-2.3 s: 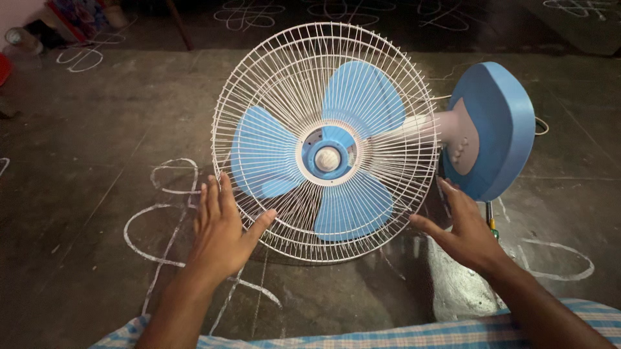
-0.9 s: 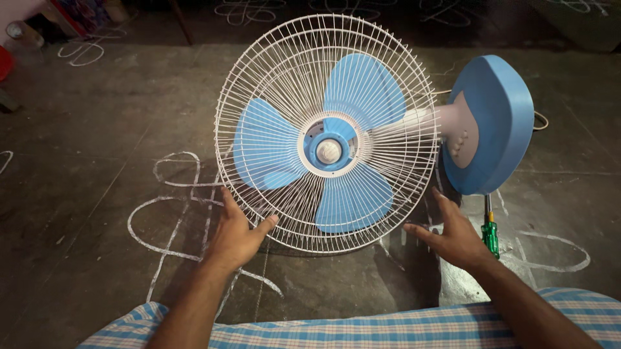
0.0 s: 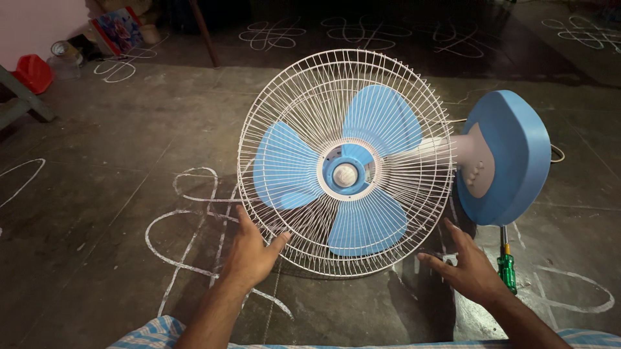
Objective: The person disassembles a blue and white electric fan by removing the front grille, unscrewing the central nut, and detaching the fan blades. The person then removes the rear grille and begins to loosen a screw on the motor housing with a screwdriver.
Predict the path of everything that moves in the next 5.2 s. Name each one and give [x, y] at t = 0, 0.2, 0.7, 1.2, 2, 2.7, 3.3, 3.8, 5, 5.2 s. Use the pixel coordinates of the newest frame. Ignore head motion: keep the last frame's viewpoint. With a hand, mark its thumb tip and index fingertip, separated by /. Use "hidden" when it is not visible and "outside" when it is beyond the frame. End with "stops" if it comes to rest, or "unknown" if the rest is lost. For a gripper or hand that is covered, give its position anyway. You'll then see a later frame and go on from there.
white wire front fan grille: [346, 167] [349, 167] [358, 167] [358, 178] [363, 182] [363, 181] [355, 187] [363, 186] [350, 182] [353, 184]
blue and white table fan: [390, 164] [393, 163] [399, 163] [403, 173] [408, 176] [407, 178] [405, 179] [407, 177] stops
left hand: [288, 235]/[236, 207] [287, 234]/[247, 212] [291, 236]/[257, 225] [283, 240]/[260, 220] [291, 230]/[245, 193] [272, 215]/[249, 191] [291, 219]/[257, 195] [295, 227]/[254, 197] [290, 219]/[252, 211] [293, 219]/[248, 212]
right hand: [421, 258]/[449, 221] [432, 232]/[442, 207] [450, 172]/[443, 180] [455, 197]/[454, 198] [446, 211]/[467, 192] [447, 215]/[478, 199] [432, 222]/[471, 195] [444, 209]/[463, 193] [429, 227]/[472, 185] [421, 232]/[472, 191]

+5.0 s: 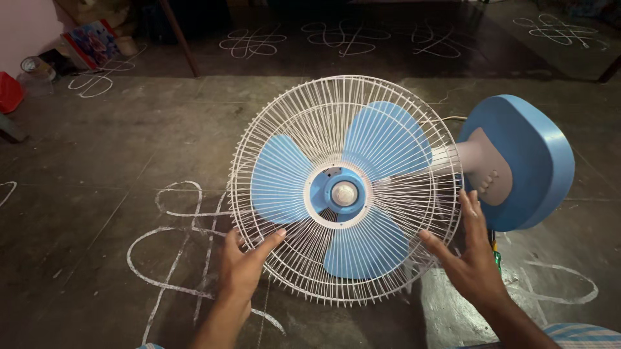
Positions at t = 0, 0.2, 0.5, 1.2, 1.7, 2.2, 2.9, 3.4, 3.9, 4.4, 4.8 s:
white wire front fan grille: [342, 192] [344, 193] [345, 194] [348, 192] [316, 187] [241, 186] [142, 212] [84, 313] [88, 274] [102, 255] [98, 253]
left hand: [282, 236]/[242, 227] [285, 235]/[238, 230] [281, 236]/[241, 232] [280, 235]/[266, 225] [221, 210]/[227, 234] [83, 230]/[132, 229] outside/[70, 265] outside outside outside [33, 292]/outside
right hand: [424, 235]/[464, 191] [417, 241]/[465, 197] [426, 251]/[470, 196] [423, 241]/[451, 202] [403, 243]/[450, 178] [334, 256]/[375, 178] [311, 274]/[328, 205] [208, 237]/[215, 219] [163, 215]/[186, 193] [176, 244]/[193, 194] [134, 253]/[159, 195]

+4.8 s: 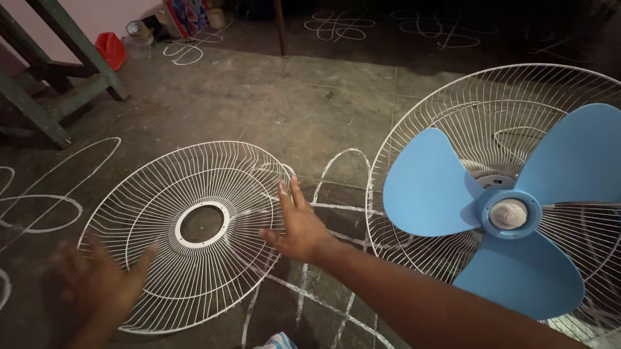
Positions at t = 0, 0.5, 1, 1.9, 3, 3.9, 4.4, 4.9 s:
blue and white table fan: [529, 204] [529, 204] [529, 204] [531, 201] [527, 204] [541, 208] [549, 217] [576, 218]
left hand: [156, 252]/[90, 238] [323, 215]/[261, 162] [421, 220]/[352, 179] [391, 244]/[353, 223] [384, 248]/[349, 229] [377, 250]/[360, 248] [380, 268]/[361, 268] [462, 255]/[419, 207]
right hand: [260, 236]/[284, 180] [354, 261]/[365, 182] [558, 257]/[601, 175] outside outside outside [620, 308]/outside [610, 290]/outside

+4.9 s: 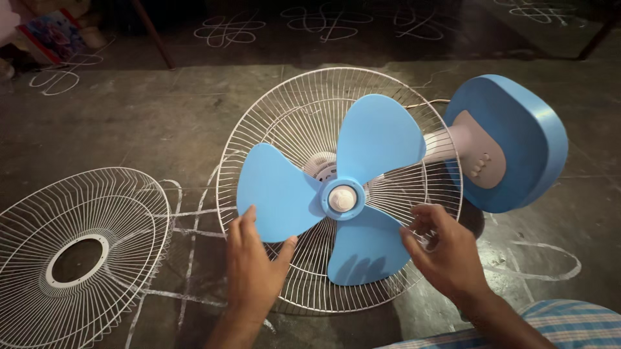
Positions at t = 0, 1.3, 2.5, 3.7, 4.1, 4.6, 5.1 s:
left hand: [292, 235]/[248, 202] [279, 248]/[242, 202] [279, 249]/[246, 208] [263, 222]/[231, 204] [258, 224]/[240, 217] [260, 224]/[238, 218] [259, 228]/[239, 224]
right hand: [402, 234]/[415, 214] [326, 202]/[341, 199] [333, 216]/[339, 204] [338, 210]/[345, 198] [339, 205]/[350, 199] [341, 206]/[357, 195] [332, 206]/[358, 206]

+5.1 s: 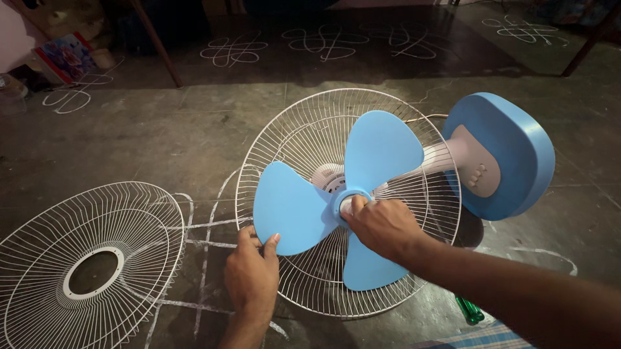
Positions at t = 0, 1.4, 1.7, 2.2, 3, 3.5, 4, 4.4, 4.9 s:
left hand: [275, 238]/[255, 234] [277, 238]/[257, 235] [278, 239]/[257, 236] [278, 239]/[252, 230] [308, 258]/[292, 211] [303, 253]/[295, 214] stops
right hand: [345, 215]/[369, 215] [350, 207]/[362, 216] [351, 212]/[370, 208] [357, 219]/[357, 207] [349, 214]/[362, 212] [359, 228]/[348, 220] [354, 205]/[362, 208] [352, 223]/[347, 210] [355, 210]/[364, 211]

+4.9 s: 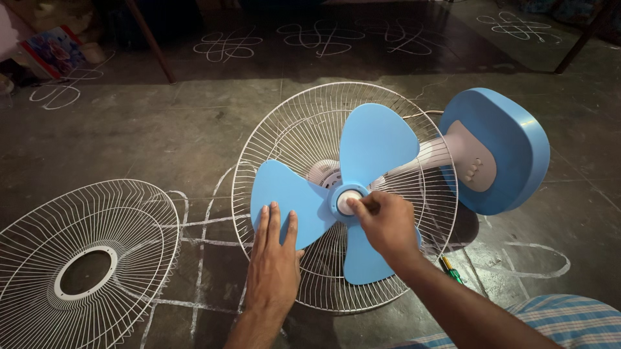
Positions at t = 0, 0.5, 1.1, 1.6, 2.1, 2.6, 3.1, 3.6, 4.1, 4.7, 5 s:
left hand: [301, 249]/[292, 211] [301, 249]/[292, 210] [301, 250]/[292, 213] [300, 249]/[291, 211] [301, 249]/[292, 212] [302, 249]/[292, 211] [307, 266]/[301, 219] [296, 257]/[297, 224] [300, 252]/[294, 227] [306, 253]/[292, 211] [310, 255]/[293, 210]
right hand: [351, 205]/[360, 206] [346, 214]/[346, 200] [355, 201]/[365, 206] [348, 212]/[352, 200] [353, 202]/[360, 216] [343, 212]/[351, 200] [343, 207]/[359, 205] [344, 206]/[359, 207] [343, 207]/[356, 193] [346, 203]/[361, 221] [356, 196]/[360, 219]

